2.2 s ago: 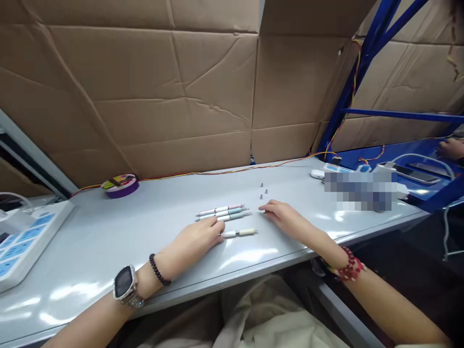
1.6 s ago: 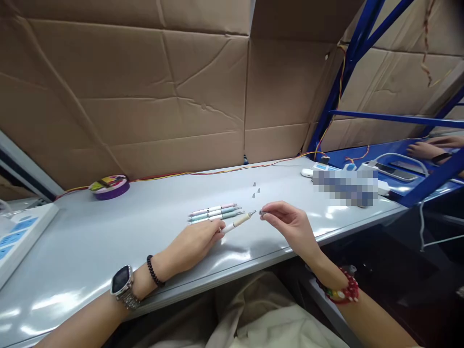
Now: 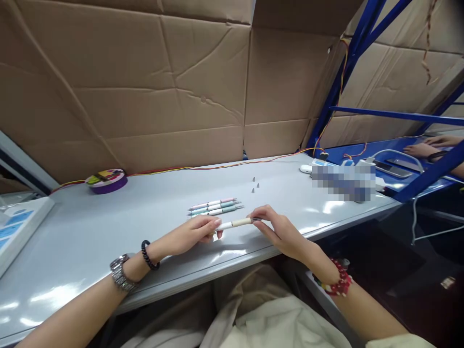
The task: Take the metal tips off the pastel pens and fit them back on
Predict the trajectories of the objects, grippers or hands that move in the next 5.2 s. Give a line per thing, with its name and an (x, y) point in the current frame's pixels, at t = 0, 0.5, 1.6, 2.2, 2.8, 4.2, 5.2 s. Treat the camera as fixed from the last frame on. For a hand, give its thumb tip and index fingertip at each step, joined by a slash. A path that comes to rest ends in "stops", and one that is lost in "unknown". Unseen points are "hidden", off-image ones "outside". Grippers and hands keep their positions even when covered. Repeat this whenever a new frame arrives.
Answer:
cream pastel pen: (232, 224) (234, 227) (236, 228) (248, 178) (238, 194) stops
green pastel pen: (216, 212) (216, 212) (216, 212) (219, 211) (217, 208) (232, 227) (247, 190)
metal pen tip: (252, 219) (255, 223) (257, 226) (254, 214) (252, 205) stops
metal pen tip: (253, 190) (253, 190) (253, 190) (253, 190) (254, 189) (253, 223) (257, 205)
left hand: (222, 220)/(219, 240) (224, 221)/(220, 243) (224, 224)/(221, 244) (217, 221)/(219, 208) (213, 213)/(214, 216) (226, 229)/(223, 234) (216, 222)/(220, 209)
right hand: (256, 222)/(249, 216) (255, 223)/(255, 225) (251, 228)/(257, 235) (263, 184)/(256, 178) (256, 190)/(255, 193) (249, 225)/(248, 226) (258, 197)/(258, 197)

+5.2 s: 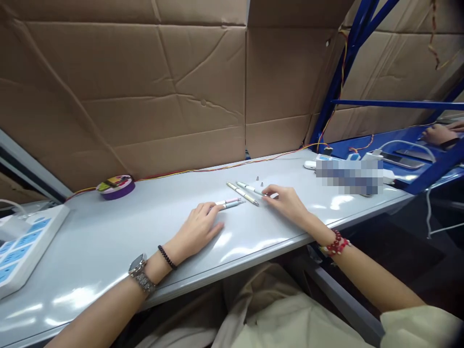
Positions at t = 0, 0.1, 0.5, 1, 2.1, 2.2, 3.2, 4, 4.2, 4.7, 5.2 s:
blue pastel pen: (228, 206) (228, 206) (221, 220) (223, 212) (225, 218) (225, 219) (227, 211) (229, 216) stops
metal pen tip: (262, 184) (262, 184) (261, 186) hidden hidden hidden hidden (255, 203) (253, 203) (251, 206) (262, 206)
left hand: (223, 223)/(226, 210) (221, 220)/(225, 207) (222, 219)/(221, 221) (222, 214)/(223, 218) (225, 216)/(223, 219) (224, 216)/(224, 220) (224, 217)/(224, 221) (229, 221)/(230, 226) stops
right hand: (263, 196)/(263, 196) (260, 196)/(261, 198) (259, 187)/(261, 191) (250, 223)/(243, 224) outside outside/(253, 335) outside (257, 204)/(254, 205) (256, 204)/(253, 205) (254, 210)/(249, 207) (264, 208)/(260, 205)

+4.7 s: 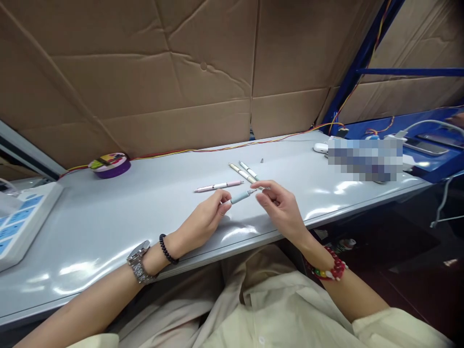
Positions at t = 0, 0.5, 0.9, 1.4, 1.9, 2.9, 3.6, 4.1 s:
metal pen tip: (256, 189) (268, 188) (259, 191) (270, 188) hidden hidden (262, 200) (255, 203)
right hand: (258, 193)/(252, 189) (269, 191)/(265, 188) (265, 192)/(261, 189) (271, 198)/(269, 191) (267, 194)/(261, 191) (267, 193)/(262, 185) (262, 203)/(262, 199) (252, 206)/(252, 201)

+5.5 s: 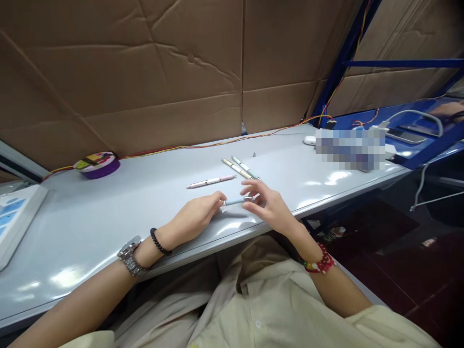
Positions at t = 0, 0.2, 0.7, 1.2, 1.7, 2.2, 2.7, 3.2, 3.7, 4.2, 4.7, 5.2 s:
blue pastel pen: (230, 203) (230, 204) (231, 205) (249, 154) (245, 161) stops
pink pastel pen: (212, 182) (212, 182) (212, 182) (212, 182) (213, 183) (212, 175) (219, 174) (218, 175) (221, 179) (223, 180) (225, 186) (224, 185)
metal pen tip: (247, 199) (247, 201) (246, 203) (268, 161) (257, 181) stops
metal pen tip: (254, 155) (254, 155) (254, 155) (254, 154) (254, 154) (246, 147) (235, 163) (235, 164) (236, 167) (238, 170) (241, 179) (241, 177)
left hand: (221, 202)/(225, 206) (222, 203)/(225, 206) (224, 204)/(226, 208) (216, 190)/(215, 177) (210, 190)/(211, 186) (206, 182)/(207, 186) (210, 186)/(211, 191) (210, 184)/(213, 188) (212, 187)/(214, 189) (214, 187)/(215, 190) stops
right hand: (243, 203)/(243, 196) (245, 200)/(248, 208) (242, 205)/(245, 203) (268, 161)/(270, 162) (255, 153)/(255, 151) (246, 149)/(244, 148) (241, 166)/(235, 164) (242, 167)/(236, 166) (241, 168)/(236, 167) (239, 169)/(242, 174) (240, 174)/(245, 183) (242, 179)/(243, 182)

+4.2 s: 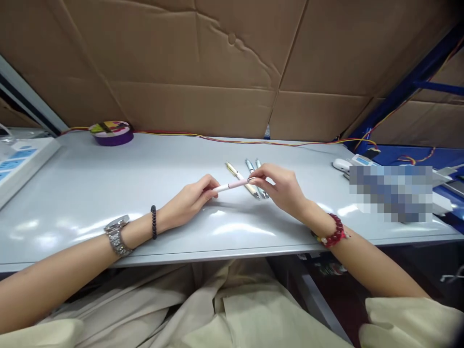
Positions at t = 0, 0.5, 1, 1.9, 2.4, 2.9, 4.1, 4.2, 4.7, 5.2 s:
cream pastel pen: (241, 180) (241, 180) (241, 180) (241, 180) (241, 180) (241, 180) hidden hidden (224, 181) (219, 181)
green pastel pen: (253, 173) (253, 173) (253, 173) (253, 173) (253, 173) (253, 173) hidden hidden (223, 176) (224, 173)
blue pastel pen: (260, 168) (260, 168) (260, 168) (260, 168) (260, 168) (260, 168) hidden hidden (225, 170) (220, 177)
pink pastel pen: (229, 186) (230, 192) (229, 191) (231, 202) (229, 182) (230, 185) hidden hidden (222, 188) (222, 188)
metal pen tip: (249, 180) (250, 189) (251, 187) hidden hidden (238, 204) hidden hidden hidden hidden
left hand: (217, 190)/(218, 194) (216, 193)/(218, 198) (218, 192)/(219, 198) (215, 195)/(217, 200) (216, 192)/(219, 167) (208, 191)/(210, 174) (213, 176)/(207, 160) (217, 178)/(210, 162) (219, 191)/(222, 185) (228, 193)/(232, 191)
right hand: (251, 180)/(252, 185) (250, 185)/(254, 196) (251, 191)/(251, 194) (233, 209)/(233, 211) (235, 200)/(233, 191) (267, 159)/(267, 154) (205, 189)/(198, 167) (208, 194)/(200, 170) (238, 187)/(239, 191) (244, 189)/(236, 191)

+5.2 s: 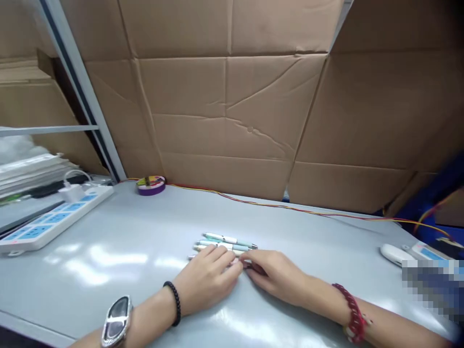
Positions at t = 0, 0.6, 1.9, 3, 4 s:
pink pastel pen: (225, 261) (218, 288) (226, 311) (223, 307) (220, 308)
left hand: (229, 272)/(235, 269) (247, 301)/(247, 292) (259, 310)/(255, 318) (249, 307)/(249, 313) (242, 309)/(250, 316)
right hand: (250, 268)/(240, 269) (247, 282)/(252, 291) (267, 303)/(274, 318) (260, 305)/(270, 307) (260, 301)/(276, 322)

